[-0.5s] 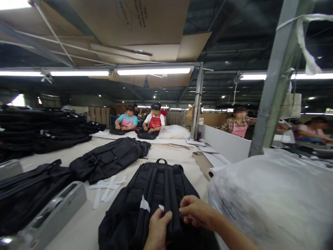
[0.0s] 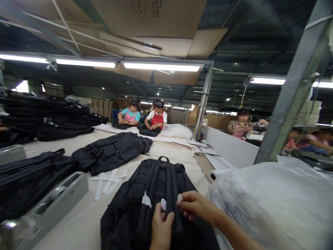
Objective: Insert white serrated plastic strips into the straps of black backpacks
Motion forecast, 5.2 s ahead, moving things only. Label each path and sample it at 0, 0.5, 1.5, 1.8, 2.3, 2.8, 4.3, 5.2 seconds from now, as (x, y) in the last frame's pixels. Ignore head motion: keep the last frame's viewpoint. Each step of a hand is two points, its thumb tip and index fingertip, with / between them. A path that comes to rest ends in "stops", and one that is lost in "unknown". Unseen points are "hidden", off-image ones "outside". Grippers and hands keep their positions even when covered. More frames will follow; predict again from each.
left hand: (176, 213)/(168, 205) (170, 212)/(164, 200) (168, 211)/(167, 205) (169, 212)/(171, 210) (170, 212)/(168, 211) (169, 210)/(166, 208) (168, 209)/(162, 204) (172, 212)/(166, 205)
right hand: (179, 207)/(179, 208) (172, 206)/(170, 208) (167, 202)/(164, 199) (164, 202)/(161, 204) (166, 204)/(164, 209) (161, 206)/(164, 203) (168, 193)/(165, 194) (178, 196)/(181, 202)

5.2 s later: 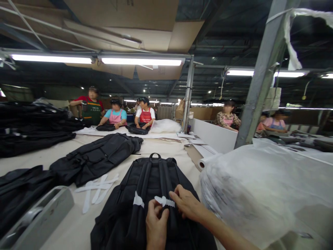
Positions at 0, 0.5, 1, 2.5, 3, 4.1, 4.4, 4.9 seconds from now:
black backpack: (153, 206) (154, 212) (154, 218) (148, 210) (149, 207) (152, 207) (155, 204) (155, 205)
left hand: (166, 209)/(161, 203) (163, 201)/(162, 200) outside/(142, 217) (135, 210)/(140, 215) (135, 219)/(138, 211) (136, 211)/(134, 204) (137, 203)/(141, 206) (137, 201)/(137, 205)
right hand: (171, 193)/(174, 198) (172, 198)/(174, 197) (179, 247)/(167, 215) (141, 211)/(145, 206) (144, 203)/(143, 201) (141, 202)/(143, 203) (144, 203)/(145, 204) (141, 204)/(140, 205)

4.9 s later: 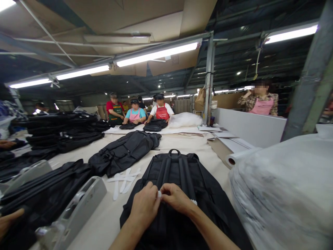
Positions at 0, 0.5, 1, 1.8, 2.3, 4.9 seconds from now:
white serrated plastic strip: (160, 195) (161, 191) (167, 238) (165, 232) hidden hidden
black backpack: (176, 200) (177, 201) (175, 205) (173, 201) (172, 202) (173, 187)
left hand: (157, 194)/(157, 198) (150, 190)/(146, 196) (142, 185)/(143, 186) (154, 171)/(152, 173) (153, 195)/(153, 194) (151, 208)/(154, 205)
right hand: (162, 197)/(160, 198) (164, 195)/(163, 194) (164, 220)/(167, 220) (164, 176)/(141, 198) (160, 186)/(151, 200) (159, 190)/(156, 192)

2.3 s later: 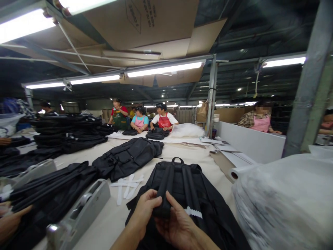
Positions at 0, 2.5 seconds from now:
black backpack: (180, 208) (179, 194)
left hand: (163, 199)/(161, 199) (159, 213)/(162, 210)

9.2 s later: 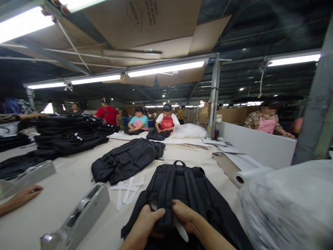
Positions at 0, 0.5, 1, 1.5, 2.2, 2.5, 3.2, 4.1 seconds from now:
white serrated plastic strip: (174, 220) (179, 219) (176, 230) (173, 230) (179, 224) (182, 200) (183, 213) (179, 165)
black backpack: (180, 210) (179, 208) (179, 209) (180, 210) (180, 214) (177, 220) (175, 219) (174, 201)
left hand: (165, 210)/(163, 206) (160, 213)/(159, 204) (160, 213)/(159, 202) (161, 213)/(159, 201) (160, 210)/(160, 194) (144, 191)/(150, 184) (147, 204)/(150, 206) (144, 208)/(144, 208)
right hand: (161, 205)/(160, 210) (164, 201)/(157, 208) (167, 196)/(161, 201) (166, 196)/(164, 197) (163, 200)/(161, 197) (170, 181)/(165, 184) (163, 211)/(159, 197) (168, 147)/(171, 150)

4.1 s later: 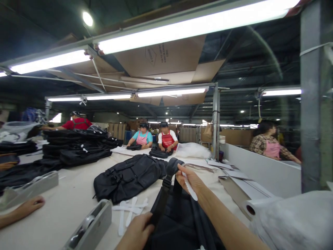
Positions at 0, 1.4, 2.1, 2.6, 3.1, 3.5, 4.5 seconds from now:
white serrated plastic strip: (188, 185) hidden hidden outside outside outside outside
black backpack: (185, 222) (186, 231) (184, 229) (183, 233) (185, 243) outside (188, 249)
left hand: (155, 228)/(154, 228) (170, 167)/(167, 173) (168, 182)/(167, 186) (166, 204)/(163, 211) (170, 229)/(163, 238) (171, 246)/(168, 238) (172, 234)/(174, 239)
right hand: (177, 165)/(181, 169) (172, 212)/(154, 249) (178, 199)/(151, 207) (177, 188)/(163, 197) (176, 208)/(167, 217) (176, 219)/(172, 221) outside

